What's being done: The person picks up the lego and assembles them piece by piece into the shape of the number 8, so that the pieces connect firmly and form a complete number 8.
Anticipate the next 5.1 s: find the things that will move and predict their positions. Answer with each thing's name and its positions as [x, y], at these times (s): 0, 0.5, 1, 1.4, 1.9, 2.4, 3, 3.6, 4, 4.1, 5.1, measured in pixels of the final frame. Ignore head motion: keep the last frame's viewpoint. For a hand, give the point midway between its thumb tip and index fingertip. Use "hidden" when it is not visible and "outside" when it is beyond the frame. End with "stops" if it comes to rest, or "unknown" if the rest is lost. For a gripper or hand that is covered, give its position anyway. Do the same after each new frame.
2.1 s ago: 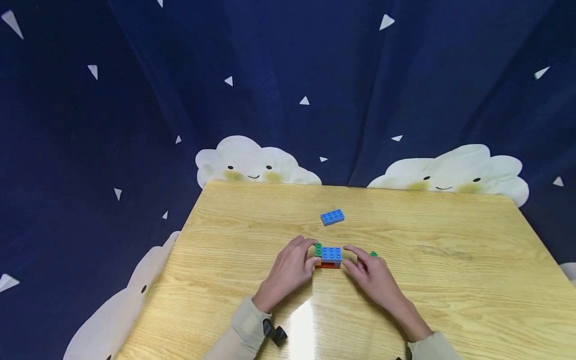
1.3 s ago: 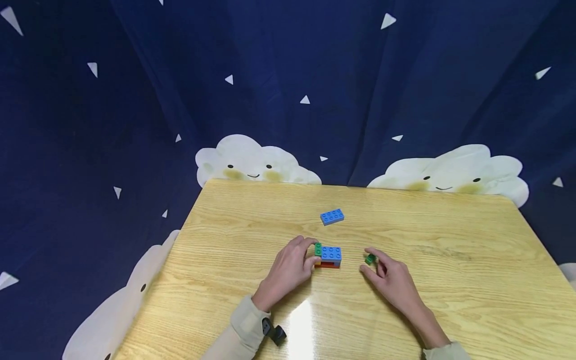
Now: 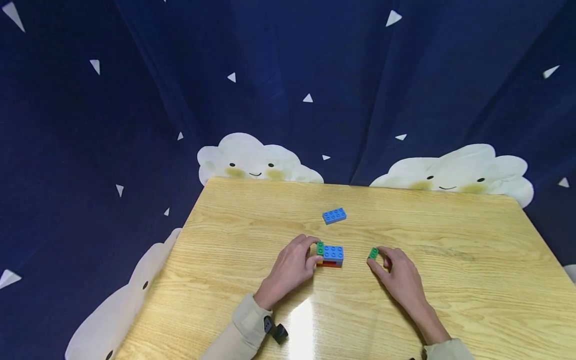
small green lego brick: [373, 254] [367, 253] [355, 252] [347, 250] [343, 250] [342, 249] [342, 249] [341, 249] [341, 250] [341, 250] [346, 249]
left hand: [324, 249] [324, 250] [323, 250] [323, 250] [324, 250] [323, 250] [323, 250] [322, 250] [323, 250] [323, 250] [326, 234]
right hand: [374, 256] [367, 254] [355, 253] [348, 250] [344, 250] [342, 250] [342, 250] [341, 254] [341, 253] [341, 253] [347, 254]

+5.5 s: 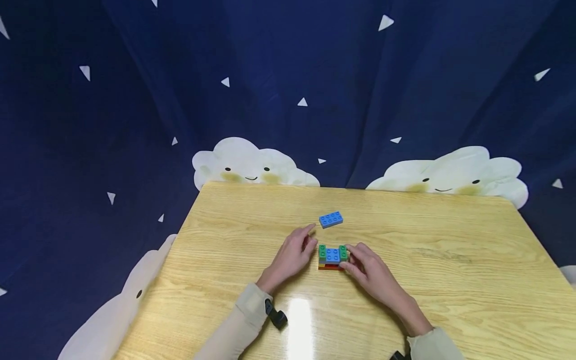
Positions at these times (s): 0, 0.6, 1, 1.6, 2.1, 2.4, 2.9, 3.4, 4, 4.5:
blue 2x4 lego brick: [330, 220] [330, 220] [330, 220] [331, 220] [324, 225] [320, 227] [319, 226] [323, 234] [329, 243] [329, 245]
left hand: [318, 231] [321, 225] [326, 224] [327, 222] [322, 224] [317, 227] [314, 228] [318, 236] [324, 243] [323, 244]

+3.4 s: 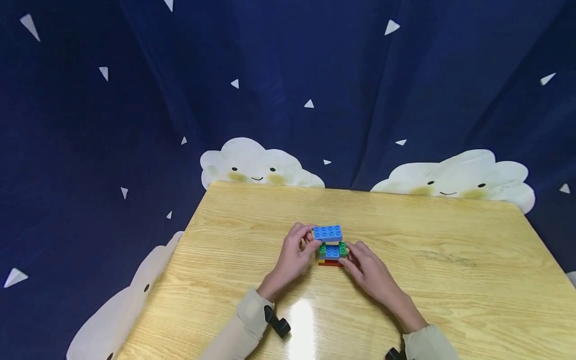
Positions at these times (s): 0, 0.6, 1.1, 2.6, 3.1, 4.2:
blue 2x4 lego brick: [328, 233] [333, 242] stops
left hand: [323, 235] [328, 243] [327, 243] [327, 246] [328, 246] [323, 253]

